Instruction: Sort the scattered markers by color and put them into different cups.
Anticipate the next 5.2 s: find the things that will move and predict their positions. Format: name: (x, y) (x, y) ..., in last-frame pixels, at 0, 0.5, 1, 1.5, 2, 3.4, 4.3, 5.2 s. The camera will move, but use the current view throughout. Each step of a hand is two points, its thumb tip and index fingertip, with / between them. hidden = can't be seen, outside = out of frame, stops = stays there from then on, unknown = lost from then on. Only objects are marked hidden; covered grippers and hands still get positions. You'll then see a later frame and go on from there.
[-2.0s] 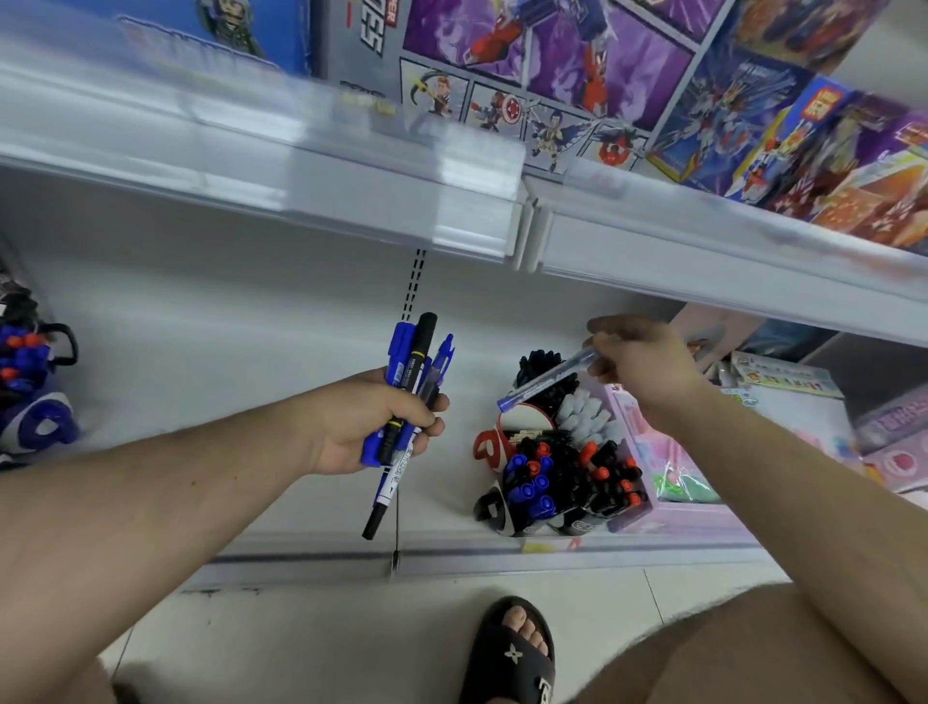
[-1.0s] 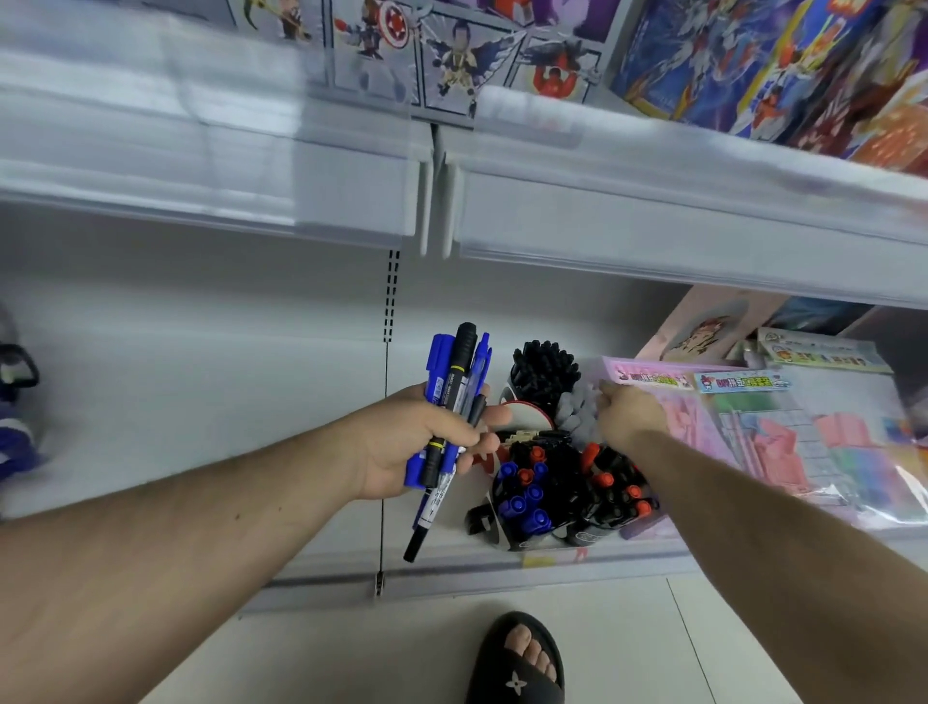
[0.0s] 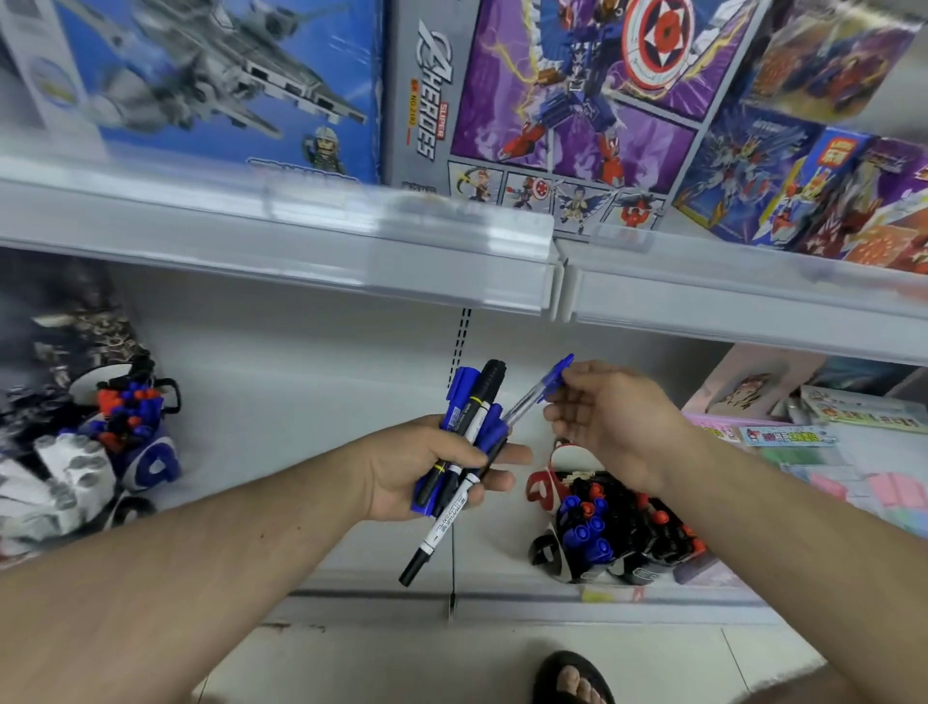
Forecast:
bunch of blue and black markers: (458, 438) (254, 447) outside outside outside (199, 416) (320, 430) (415, 406)
blue ballpoint pen: (528, 401) (385, 378) (153, 384) outside hidden hidden hidden hidden
white markers with black caps: (444, 523) (246, 533) outside outside outside (342, 397) (410, 414) (523, 438)
thick blue marker: (445, 433) (234, 442) outside outside outside (174, 410) (308, 420) (414, 398)
left hand: (484, 467)/(515, 442) (275, 480)/(305, 440) outside outside outside (236, 426)/(254, 401) (359, 417)/(365, 426) (452, 414)/(456, 404)
right hand: (563, 378)/(550, 382) (429, 368)/(410, 366) (203, 369)/(194, 362) outside outside (323, 316)/(308, 326) (409, 344)/(408, 346) (477, 368)/(468, 367)

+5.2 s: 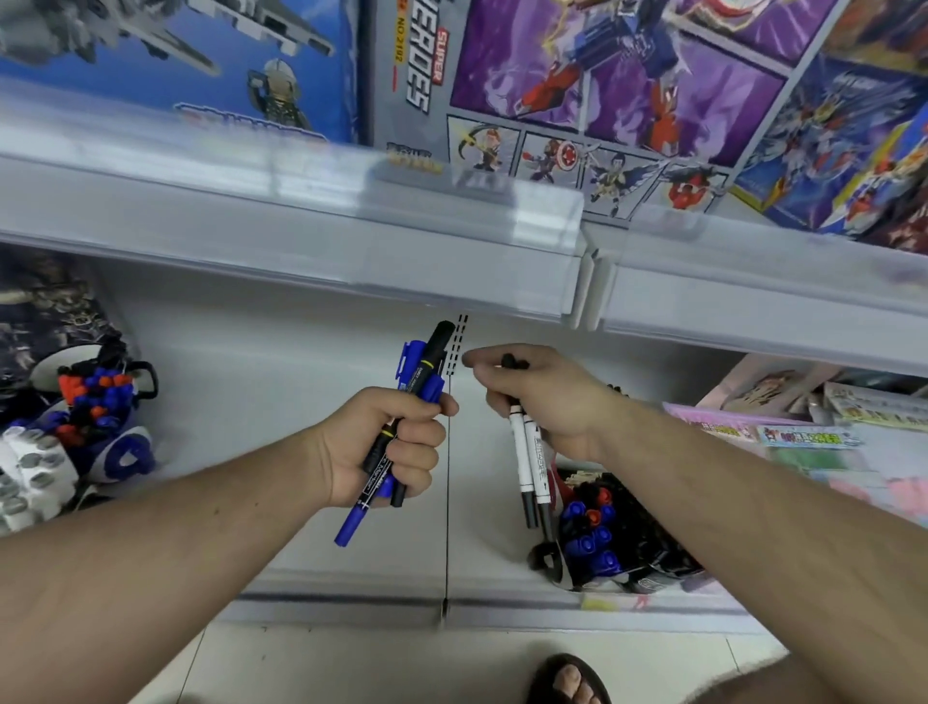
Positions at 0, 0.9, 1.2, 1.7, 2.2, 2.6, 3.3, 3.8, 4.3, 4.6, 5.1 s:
bunch of blue and black markers: (402, 418) (398, 409) (438, 423) (452, 424) (465, 427) (465, 431) (451, 432) (454, 428) (448, 429) (423, 428) (356, 450)
white markers with black caps: (528, 450) (554, 425) (512, 440) (648, 379) (631, 394) hidden hidden hidden hidden hidden hidden
thick blue marker: (400, 409) (388, 402) (423, 417) (444, 416) (455, 421) (455, 424) (443, 425) (444, 422) (441, 419) (417, 423) (335, 449)
left hand: (445, 431)/(451, 415) (440, 395)/(447, 402) (476, 431)/(478, 424) (498, 404)/(474, 418) (505, 406)/(483, 421) (506, 415)/(487, 425) (492, 417)/(474, 426) (494, 421)/(480, 424) (470, 449)/(513, 419) (445, 457)/(475, 428) (400, 456)/(403, 452)
right hand: (477, 368)/(466, 366) (527, 337)/(529, 360) (516, 342)/(516, 373) (664, 349)/(665, 376) (644, 369)/(645, 373) (616, 380)/(614, 381) (565, 403)/(593, 357) (563, 407)/(605, 385) (500, 398)/(492, 402) (454, 403)/(449, 403) (382, 384)/(384, 364)

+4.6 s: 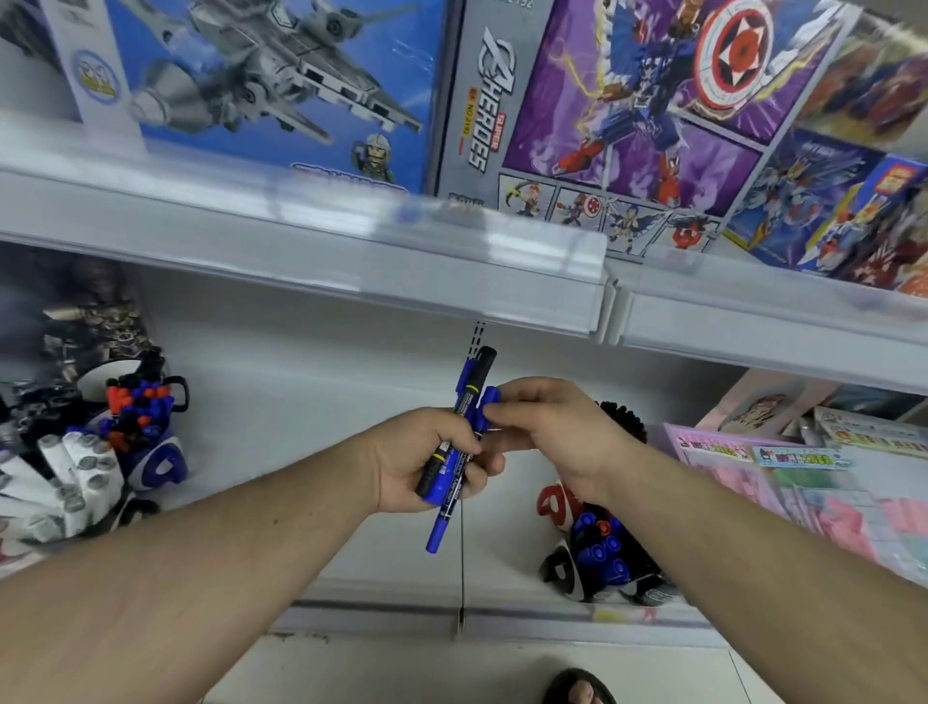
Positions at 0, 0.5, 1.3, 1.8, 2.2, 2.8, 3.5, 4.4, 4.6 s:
bunch of blue and black markers: (458, 433) (400, 451) (180, 376) (75, 389) hidden hidden hidden hidden hidden
thick blue marker: (454, 428) (382, 450) outside outside outside (142, 428) (492, 411) (697, 530) (684, 537)
left hand: (479, 458)/(506, 433) (441, 456)/(442, 453) (49, 436)/(39, 446) outside (19, 433)/outside (141, 453)/(167, 418) (456, 458)/(450, 435) (616, 582)/(593, 497) (661, 586)/(612, 493)
right hand: (486, 412)/(481, 411) (423, 393)/(423, 376) (222, 341)/(209, 340) (95, 358)/(98, 361) (64, 412)/(90, 388) (151, 337)/(140, 369) (524, 376)/(520, 364) (726, 514)/(714, 493) (710, 524)/(697, 502)

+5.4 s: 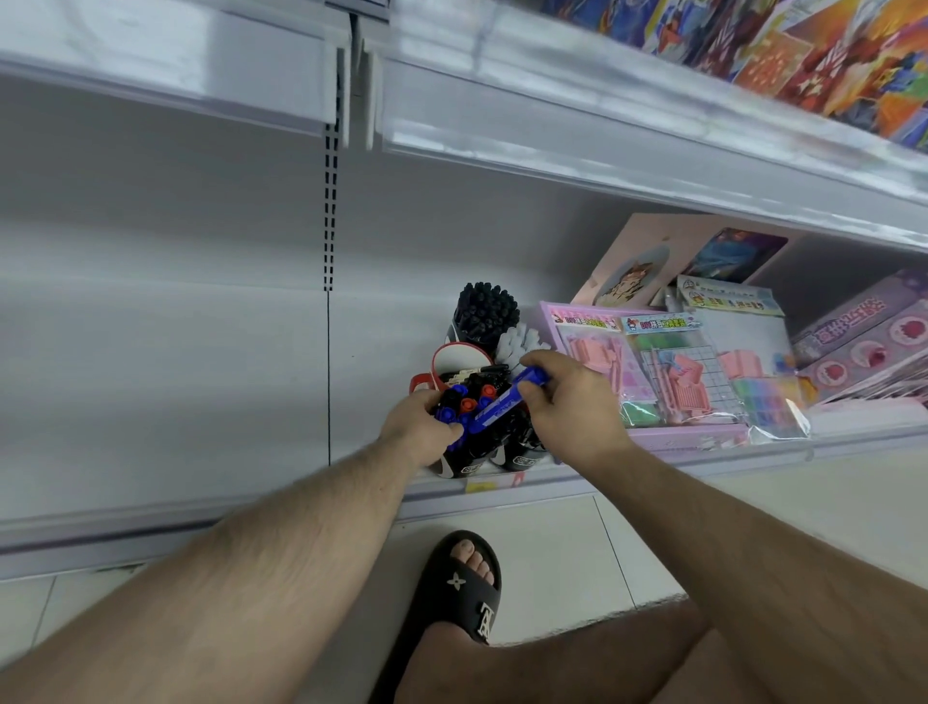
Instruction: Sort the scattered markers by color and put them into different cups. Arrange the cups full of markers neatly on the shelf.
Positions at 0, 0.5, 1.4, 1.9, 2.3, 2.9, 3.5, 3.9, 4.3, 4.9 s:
thick blue marker: (508, 401) (475, 417) (473, 426) hidden hidden hidden hidden hidden hidden hidden
black mug with a few dark markers: outside outside outside outside outside outside outside outside (3, 321) outside
left hand: (460, 428)/(450, 397) (455, 423)/(441, 407) (459, 426)/(443, 418) (458, 454)/(446, 428) (354, 400)/(335, 359) outside outside outside outside outside
right hand: (529, 377)/(520, 357) (491, 404)/(487, 379) (477, 430)/(484, 410) (473, 458)/(478, 415) (361, 403)/(356, 367) outside outside outside (66, 358)/(80, 373) outside

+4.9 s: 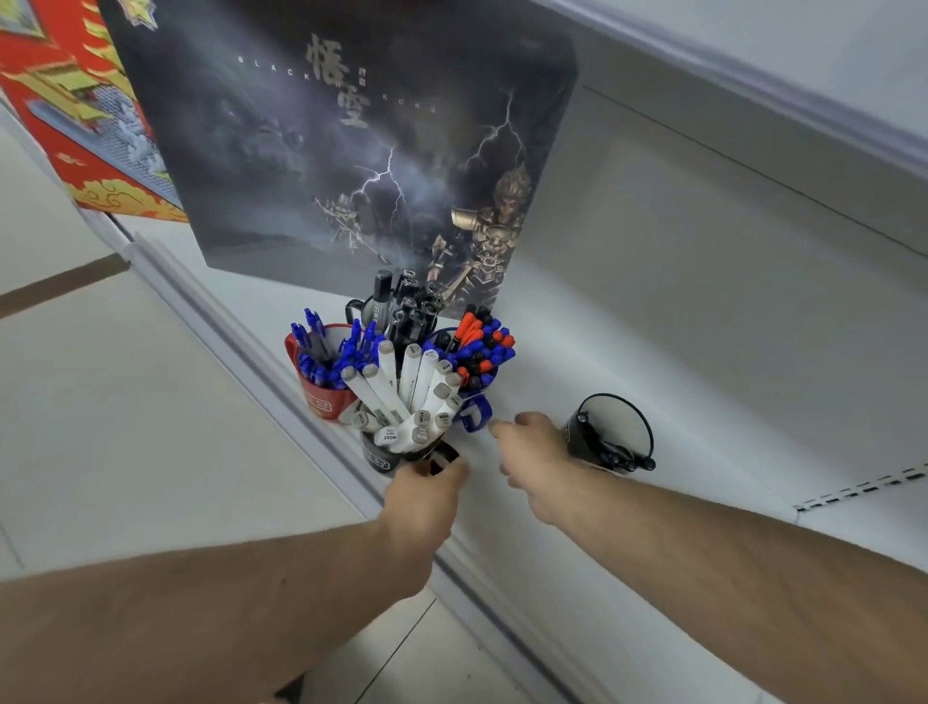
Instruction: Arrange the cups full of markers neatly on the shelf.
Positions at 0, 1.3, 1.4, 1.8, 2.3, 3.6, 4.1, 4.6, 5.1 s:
blue mug of blue, red and black markers: (473, 366) (532, 302) stops
black mug of white markers: (405, 421) (435, 367) (433, 366) (443, 367) (478, 381) (476, 384) (510, 404) (593, 413) (637, 401)
red mug of blue pens: (331, 370) (331, 370) (331, 370) (331, 370) (331, 370) (331, 370) (326, 368) (362, 385) (457, 405)
left hand: (459, 454)/(457, 466) (416, 403)/(415, 429) (417, 405)/(415, 431) (425, 404)/(430, 428) (460, 412)/(469, 437) (449, 419)/(434, 421) (290, 345)/(282, 339) (323, 361)/(335, 372) (421, 418)/(418, 449)
right hand: (488, 424)/(494, 427) (497, 333)/(501, 337) (498, 336)/(503, 338) (531, 345)/(520, 331) (604, 502)/(605, 517) (477, 458)/(472, 458) (496, 446)/(487, 471) (580, 454)/(565, 469) (618, 433)/(604, 446)

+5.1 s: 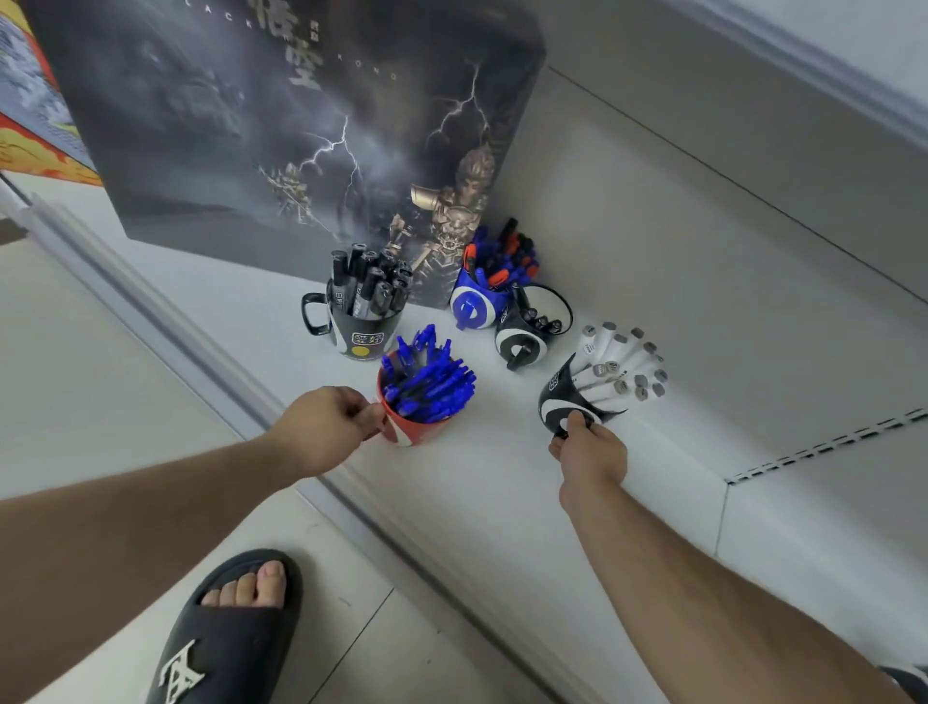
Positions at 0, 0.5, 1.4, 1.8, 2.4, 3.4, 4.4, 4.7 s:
black mug of white markers: (594, 386) (591, 359) stops
red mug of blue pens: (420, 392) (447, 405) (461, 400) (504, 440) (655, 432) (655, 411) stops
black mug of black pens: (364, 305) (364, 305) (367, 306) (375, 319) (495, 407) (536, 463) (709, 499) (709, 457)
left hand: (380, 405)/(377, 438) (409, 417)/(406, 451) (296, 285)/(283, 260) (338, 327)/(337, 354) (462, 424)/(470, 451) (502, 490)/(513, 511) (531, 511)/(556, 490) (532, 509)/(557, 487)
right hand: (574, 417)/(562, 430) (569, 380)/(555, 389) (429, 425)/(420, 453) (497, 483)/(478, 494) (636, 467)/(618, 460) (529, 529)/(515, 530) (697, 532)/(675, 533) (695, 488)/(689, 486)

